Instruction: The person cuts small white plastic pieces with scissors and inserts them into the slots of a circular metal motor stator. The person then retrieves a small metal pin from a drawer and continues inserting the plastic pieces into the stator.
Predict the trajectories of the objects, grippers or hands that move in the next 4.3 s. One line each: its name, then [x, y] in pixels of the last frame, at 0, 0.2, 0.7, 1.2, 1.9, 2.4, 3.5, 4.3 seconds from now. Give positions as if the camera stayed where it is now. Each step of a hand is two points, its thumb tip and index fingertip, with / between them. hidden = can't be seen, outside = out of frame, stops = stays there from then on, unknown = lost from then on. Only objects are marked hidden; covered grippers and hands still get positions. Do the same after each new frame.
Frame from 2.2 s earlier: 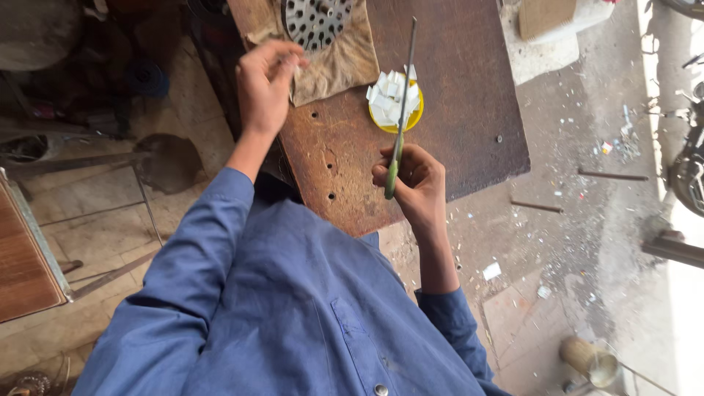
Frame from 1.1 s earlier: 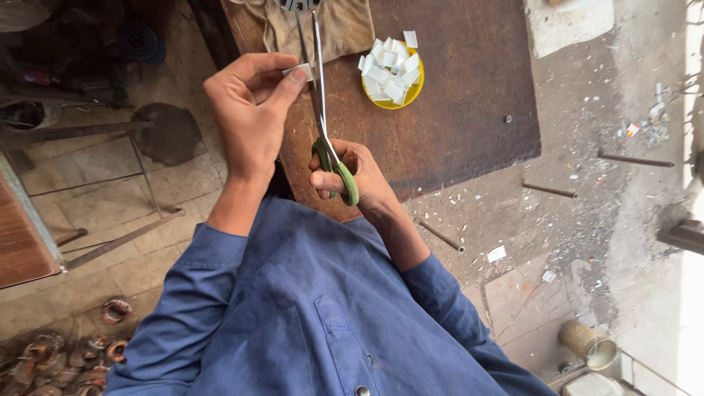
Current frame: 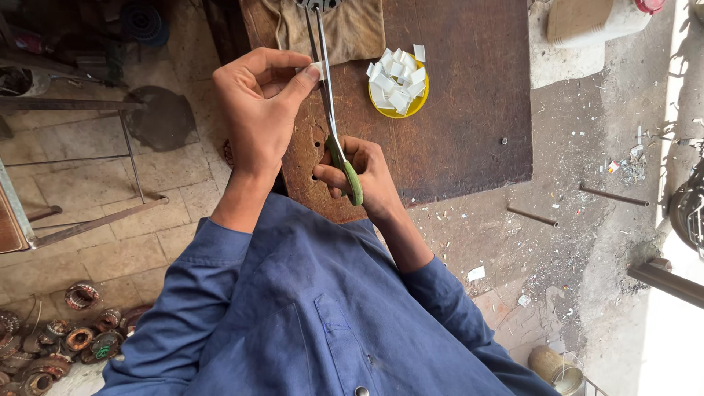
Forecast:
green-handled scissors: [331, 128] [331, 128] [336, 131] [337, 131] [344, 123] [427, 171] [391, 129] [391, 129]
small white plastic piece: [317, 70] [317, 72] [326, 68] [328, 69] [335, 69] hidden hidden hidden
left hand: [312, 68]/[308, 64] [315, 67]/[310, 63] [323, 65]/[319, 61] [326, 66]/[321, 62] [328, 69]/[324, 64] [375, 76]/[371, 57] [400, 65]/[400, 57] [404, 63]/[406, 54]
right hand: [313, 171]/[325, 168] [315, 171]/[327, 169] [317, 175]/[330, 173] [317, 175]/[330, 174] [321, 165]/[334, 164] [394, 193]/[400, 198] [367, 165]/[371, 166] [365, 162]/[372, 162]

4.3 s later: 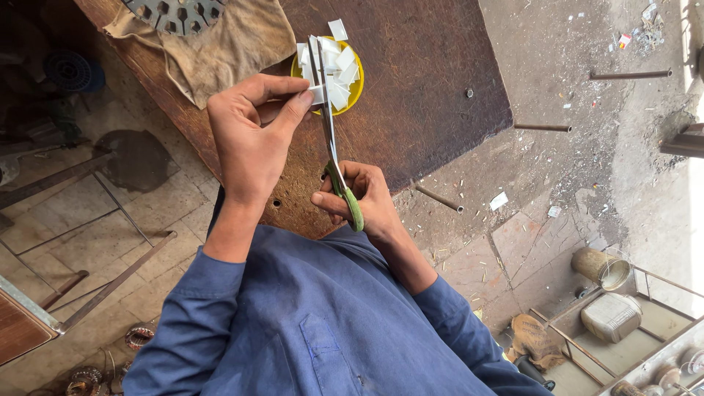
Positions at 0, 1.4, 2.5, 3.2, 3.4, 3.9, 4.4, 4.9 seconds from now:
green-handled scissors: [331, 150] [327, 148] [327, 150] [327, 149] [329, 146] [354, 144] [369, 181] [370, 166]
small white plastic piece: [316, 96] [313, 93] [312, 95] [311, 94] [315, 103] [278, 127] hidden hidden
left hand: [307, 92]/[306, 80] [305, 94]/[305, 83] [305, 93]/[305, 82] [305, 94]/[305, 82] [309, 102]/[308, 90] [278, 121]/[276, 114] [315, 67]/[309, 56] [322, 97]/[304, 81]
right hand: [314, 198]/[325, 190] [311, 197]/[325, 194] [310, 197]/[324, 195] [311, 197]/[326, 195] [313, 192]/[325, 191] [331, 189]/[344, 187] [343, 214]/[355, 213] [343, 199]/[352, 200]

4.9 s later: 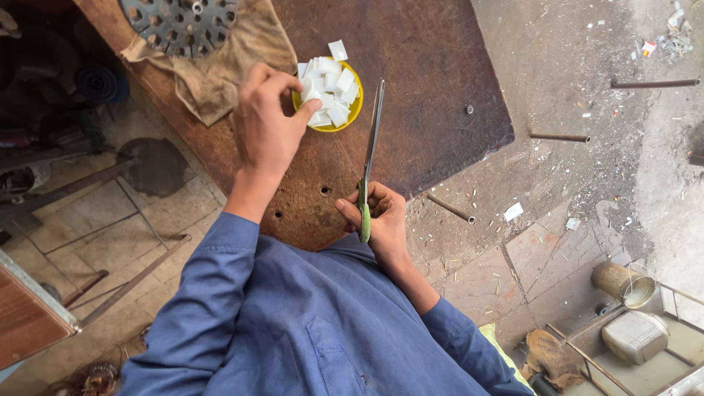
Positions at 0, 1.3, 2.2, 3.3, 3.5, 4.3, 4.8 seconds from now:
green-handled scissors: [366, 172] [301, 170] [301, 163] [396, 179] [395, 180] [323, 163] [300, 174]
small white plastic piece: [338, 51] [338, 51] [338, 51] [338, 51] [341, 32] [259, 95] [264, 109]
left hand: [319, 107]/[301, 92] [262, 114]/[260, 96] [263, 108]/[262, 93] [314, 71]/[305, 55] [361, 38]/[332, 31] [257, 94]/[251, 82] [258, 110]/[252, 98]
right hand: [340, 203]/[349, 205] [287, 225]/[297, 215] [289, 215]/[303, 210] [371, 211]/[380, 211] [370, 209]/[377, 210] [310, 215]/[316, 202] [290, 224]/[300, 213]

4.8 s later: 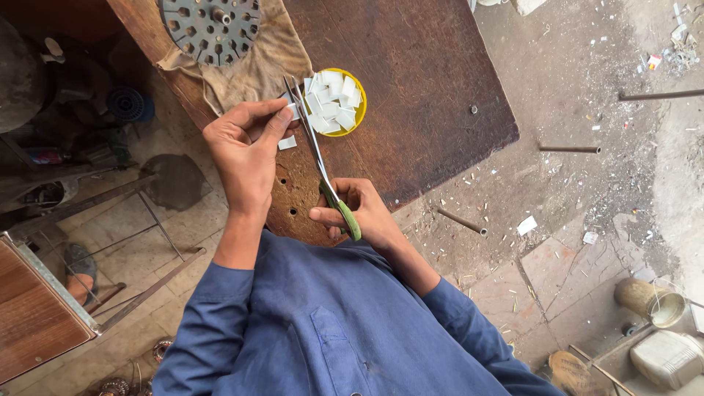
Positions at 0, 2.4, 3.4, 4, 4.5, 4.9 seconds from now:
green-handled scissors: [321, 171] [261, 115] [312, 187] stops
small white plastic piece: [292, 112] hidden [286, 144] [286, 146] [289, 144] [293, 143]
right hand: [312, 214]/[321, 207] [259, 166]/[277, 165] [308, 235]/[316, 223] [308, 236]/[321, 228] stops

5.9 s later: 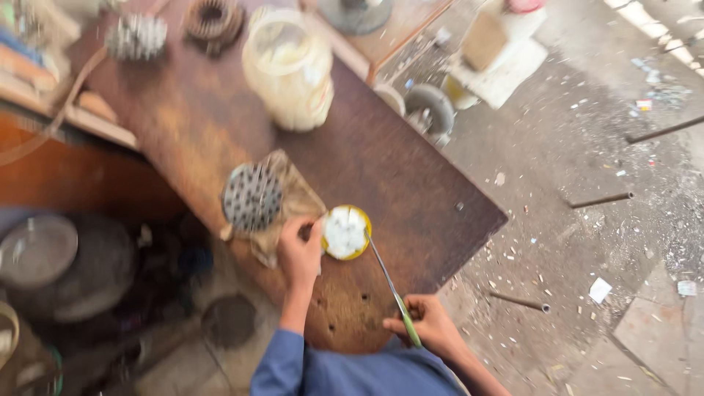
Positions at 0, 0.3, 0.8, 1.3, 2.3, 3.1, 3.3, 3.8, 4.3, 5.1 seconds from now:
green-handled scissors: [394, 293] [400, 293] [372, 277] [356, 270] [354, 272] [354, 269] [354, 270] [353, 271] [397, 255] [384, 265]
left hand: [321, 226]/[317, 224] [325, 229]/[323, 223] [341, 237]/[341, 224] [325, 230]/[327, 224] [324, 233]/[325, 228] [324, 232]/[324, 227] [324, 233]/[324, 228] [323, 234]/[324, 229] [332, 236]/[323, 227] [337, 231]/[331, 215]
right hand: [388, 323]/[400, 326] [389, 320]/[395, 322] [363, 305]/[375, 307] [351, 302]/[362, 300] [351, 309]/[362, 306] [352, 304]/[363, 301] [352, 306]/[362, 302] [349, 307]/[363, 303] [384, 284]/[395, 286] [374, 293]/[384, 295]

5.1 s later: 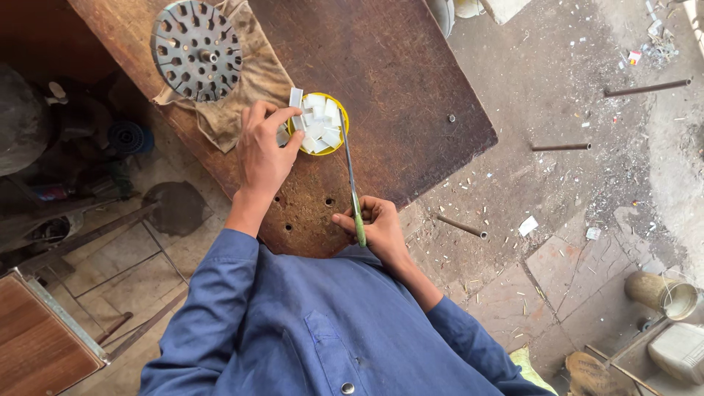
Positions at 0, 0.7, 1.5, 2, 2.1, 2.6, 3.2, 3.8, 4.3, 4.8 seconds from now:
green-handled scissors: [353, 187] [328, 188] [316, 185] [317, 187] [317, 187] [317, 187] [358, 177] [327, 184] [320, 177] [322, 177]
small white plastic piece: [298, 122] [298, 134] [293, 135] [294, 138] [294, 138] [292, 140] hidden hidden hidden hidden
small white plastic piece: [296, 98] [296, 98] [296, 98] [296, 98] [296, 98] [296, 98] [296, 98] [282, 112] [289, 121] [292, 124]
left hand: [302, 136]/[297, 113] [289, 137]/[291, 125] [290, 133]/[285, 128] [289, 134]/[285, 130] [289, 135]/[285, 130] [289, 136]/[285, 131] [292, 115]/[280, 102] [285, 116]/[278, 99] [289, 121]/[282, 109] [291, 123]/[286, 114]
right hand: [336, 217]/[346, 220] [320, 227]/[326, 227] [308, 227]/[316, 223] [307, 228]/[318, 223] [307, 228]/[318, 223] [308, 230]/[320, 224] [339, 213]/[350, 215] [319, 224]/[327, 219] [308, 216]/[318, 215] [309, 216]/[320, 216]

